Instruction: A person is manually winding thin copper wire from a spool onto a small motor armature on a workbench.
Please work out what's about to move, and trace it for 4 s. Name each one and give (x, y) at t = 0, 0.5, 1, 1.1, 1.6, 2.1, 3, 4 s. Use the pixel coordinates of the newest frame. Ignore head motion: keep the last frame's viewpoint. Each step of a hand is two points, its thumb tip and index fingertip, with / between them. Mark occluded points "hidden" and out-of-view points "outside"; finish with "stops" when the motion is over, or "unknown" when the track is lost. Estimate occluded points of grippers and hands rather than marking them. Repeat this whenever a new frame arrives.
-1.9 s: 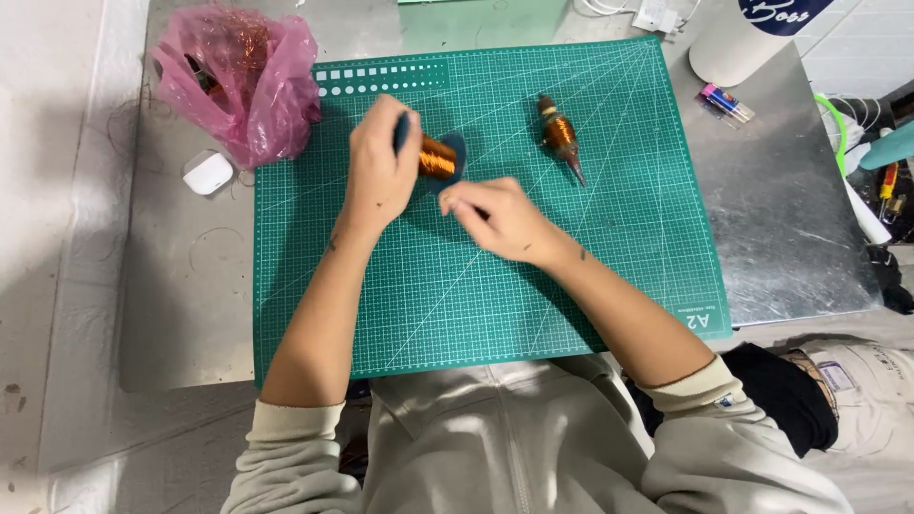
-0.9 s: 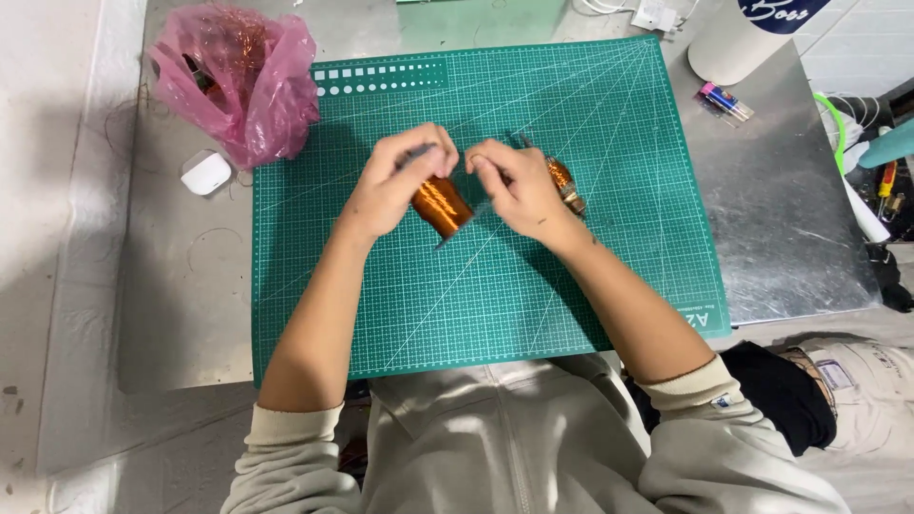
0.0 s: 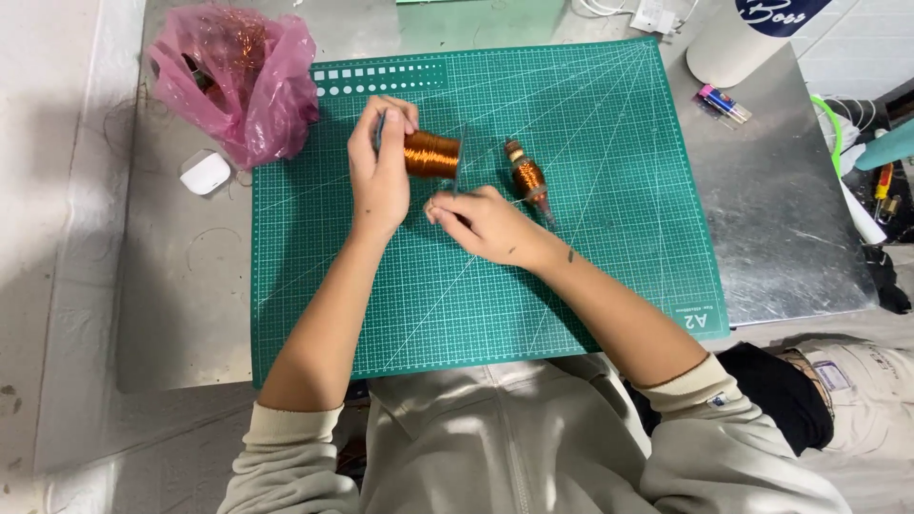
blue spool of copper wire: (428, 156) (421, 185) (439, 205) (436, 205) (423, 158) (421, 159) (393, 141) (371, 127)
copper-wound motor armature: (528, 178) (528, 178) (528, 178) (528, 178) (467, 183) (455, 203) (408, 198) (448, 168)
left hand: (392, 108)/(404, 138) (409, 131)/(418, 157) (453, 162)/(441, 180) (449, 158)/(440, 181) (382, 105)/(401, 134) (379, 104)/(401, 133) (349, 93)/(376, 122) (330, 81)/(353, 113)
right hand: (435, 208)/(429, 225) (463, 175)/(453, 192) (465, 174)/(450, 186) (465, 176)/(451, 194) (456, 184)/(454, 213) (454, 193)/(445, 208) (468, 195)/(402, 170) (479, 167)/(446, 150)

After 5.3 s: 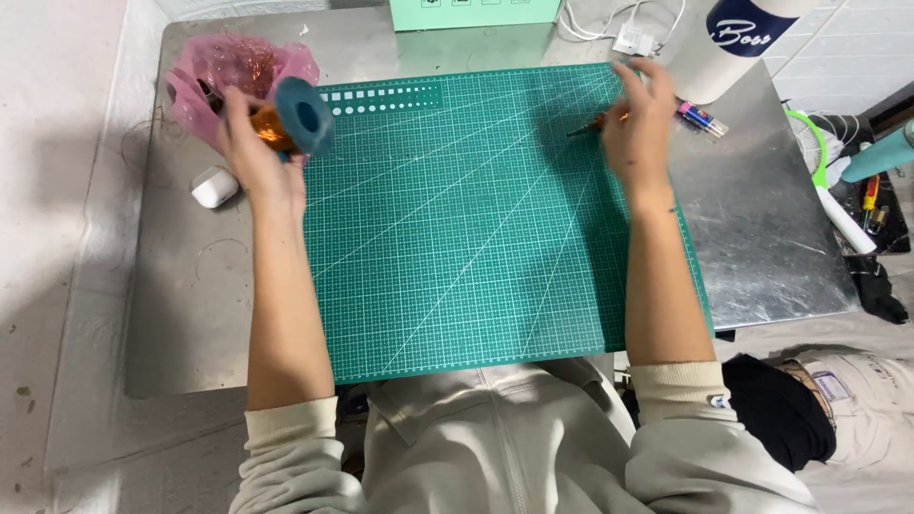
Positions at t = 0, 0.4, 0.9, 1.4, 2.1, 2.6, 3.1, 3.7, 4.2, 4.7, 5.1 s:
blue spool of copper wire: (283, 123) (403, 153) (414, 154) (443, 209) (414, 155) (441, 192) (438, 187) (449, 163) (450, 161) (439, 169) (434, 173)
copper-wound motor armature: (607, 123) (606, 93) stops
left hand: (232, 94)/(259, 115) (359, 108)/(381, 137) (385, 119)/(388, 141) (448, 163)/(437, 185) (379, 119)/(389, 141) (453, 163)/(446, 169) (452, 201)/(456, 163) (468, 174)/(444, 122) (469, 165)/(468, 144) (465, 175)/(465, 169) (456, 175)/(457, 177)
right hand: (626, 103)/(613, 63) (425, 216)/(410, 168) (438, 211)/(427, 213) (477, 168)/(466, 172) (446, 215)/(438, 225) (461, 190)/(459, 199) (460, 186)/(458, 191) (483, 153)/(467, 161) (489, 151)/(471, 161) (477, 163)/(467, 174) (472, 169)/(467, 176)

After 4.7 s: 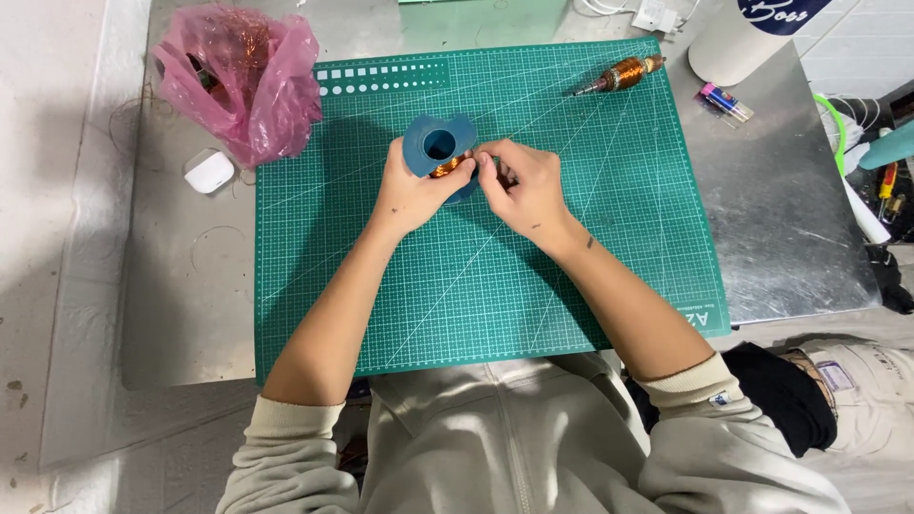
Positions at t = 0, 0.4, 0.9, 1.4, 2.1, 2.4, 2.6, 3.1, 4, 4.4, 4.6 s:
blue spool of copper wire: (443, 156) (438, 160) (429, 156) (432, 158) (433, 164) (423, 159) (427, 158) (432, 158) (428, 156) (428, 153) (440, 160)
left hand: (471, 162)/(471, 155) (461, 161)/(462, 164) (460, 154)/(463, 151) (463, 156)/(467, 156) (461, 159)/(452, 174) (456, 145)/(437, 176) (456, 148)/(429, 179) (452, 155)/(429, 178) (451, 178)/(437, 176) (446, 171)/(428, 177) (459, 184)/(444, 187)
right hand: (483, 149)/(473, 161) (479, 156)/(472, 164) (485, 153)/(484, 157) (476, 158)/(473, 165) (479, 157)/(476, 162) (481, 155)/(478, 159) (473, 166)/(474, 171) (473, 172)/(468, 175) (509, 128)/(504, 133) (492, 146)/(491, 136) (475, 162)/(475, 159)

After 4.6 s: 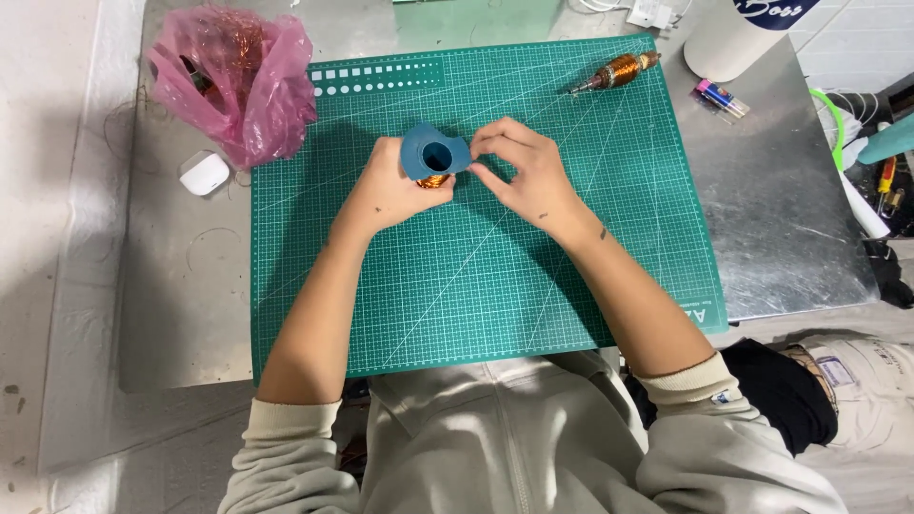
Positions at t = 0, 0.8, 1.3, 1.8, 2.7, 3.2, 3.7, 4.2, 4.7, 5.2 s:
blue spool of copper wire: (434, 160) (426, 149) (434, 160) (433, 163) (425, 155) (417, 149) (413, 156) (406, 155) (418, 162) (429, 174)
left hand: (454, 183)/(439, 187) (446, 164)/(425, 175) (451, 174)/(429, 181) (451, 177)/(428, 185) (446, 164)/(415, 177) (445, 151)/(414, 172) (440, 160)/(424, 169) (436, 160)/(430, 161) (444, 160)/(424, 130) (461, 175)/(447, 138)
right hand: (470, 161)/(469, 158) (468, 183)/(468, 166) (468, 180)/(469, 158) (465, 186)/(461, 161) (472, 179)/(472, 162) (467, 176)/(473, 171) (481, 150)/(491, 150) (460, 166)/(450, 166) (486, 138)/(472, 141) (495, 129)/(481, 135)

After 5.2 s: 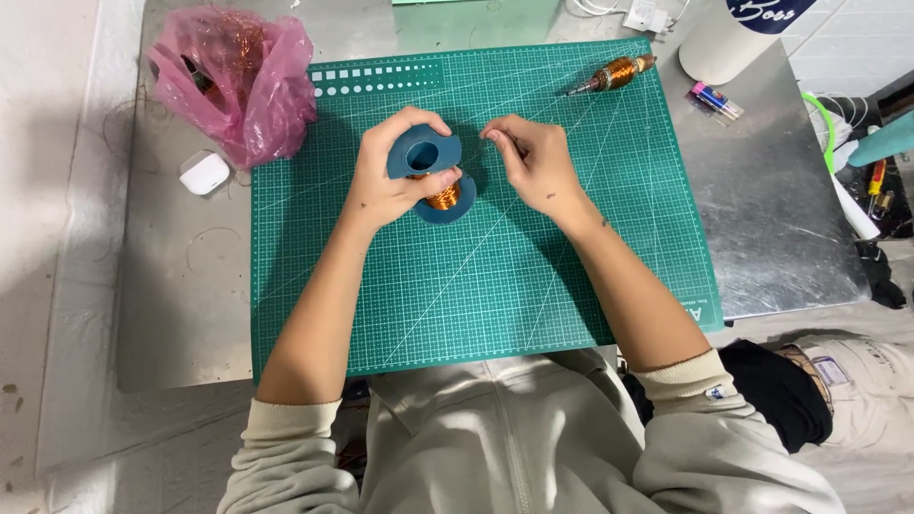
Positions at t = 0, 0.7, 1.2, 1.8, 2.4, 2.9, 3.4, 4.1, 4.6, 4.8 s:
blue spool of copper wire: (431, 173) (420, 126) (448, 153) (447, 154) (431, 152) (426, 155) (395, 140) (393, 136) (394, 138) (404, 143)
left hand: (463, 174)/(449, 137) (376, 112)/(393, 90) (465, 150)/(444, 116) (458, 183)/(449, 156) (461, 167)/(458, 145) (456, 169)/(455, 156) (434, 136)/(422, 128) (431, 132)/(420, 126) (436, 138)/(423, 131) (447, 153)/(436, 143)
right hand: (495, 130)/(481, 136) (444, 184)/(438, 198) (473, 164)/(469, 175) (471, 167)/(467, 172) (468, 158)/(462, 159) (469, 159)/(463, 162) (515, 116)/(494, 104) (497, 123)/(491, 121) (492, 128)/(491, 126) (499, 120)/(500, 123)

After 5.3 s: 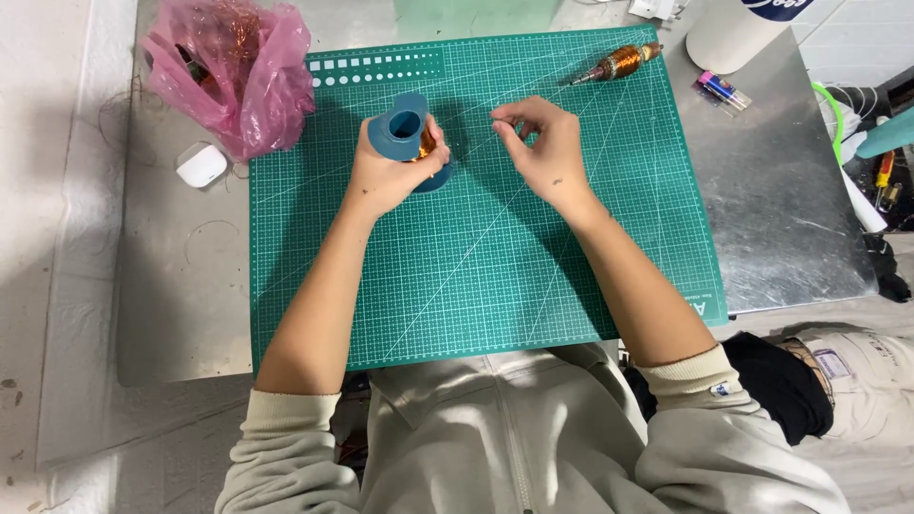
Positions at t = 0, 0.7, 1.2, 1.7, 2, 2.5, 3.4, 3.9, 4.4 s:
blue spool of copper wire: (410, 138) (360, 113) (336, 102) (348, 110) (389, 134) (404, 141) (414, 147) (433, 164) (405, 140)
left hand: (444, 152)/(441, 142) (398, 117)/(392, 112) (373, 102)/(362, 99) (358, 102)/(366, 92) (431, 140)/(423, 131) (435, 150)/(437, 146) (443, 147)/(422, 165) (460, 160)/(441, 171) (436, 140)/(437, 147)
right hand: (497, 121)/(494, 116) (475, 158)/(471, 162) (462, 158)/(447, 165) (471, 159)/(458, 145) (453, 162)/(443, 136) (469, 149)/(466, 148) (470, 150)/(464, 151) (469, 156)/(462, 155) (462, 159)/(456, 156)

